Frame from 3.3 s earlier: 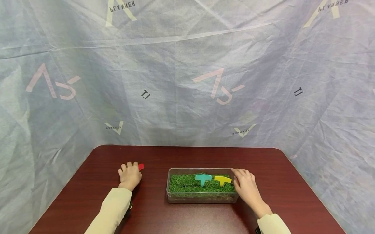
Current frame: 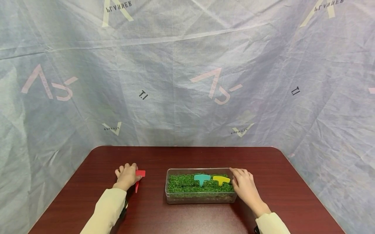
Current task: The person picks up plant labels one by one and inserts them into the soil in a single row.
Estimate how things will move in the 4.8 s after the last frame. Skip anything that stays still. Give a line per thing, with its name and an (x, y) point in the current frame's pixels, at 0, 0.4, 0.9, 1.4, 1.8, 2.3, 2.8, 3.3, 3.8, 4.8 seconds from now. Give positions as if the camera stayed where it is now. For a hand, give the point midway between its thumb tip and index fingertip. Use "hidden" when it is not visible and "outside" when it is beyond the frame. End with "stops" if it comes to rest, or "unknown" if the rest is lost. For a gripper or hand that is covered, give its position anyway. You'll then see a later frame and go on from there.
red T-shaped plant label: (139, 175) (140, 176) (140, 176) (144, 172) (150, 163) (161, 155) (172, 158) (180, 168) (183, 175) (183, 179)
left hand: (139, 175) (140, 176) (140, 173) (144, 167) (150, 160) (160, 155) (171, 157) (181, 167) (185, 174) (185, 178)

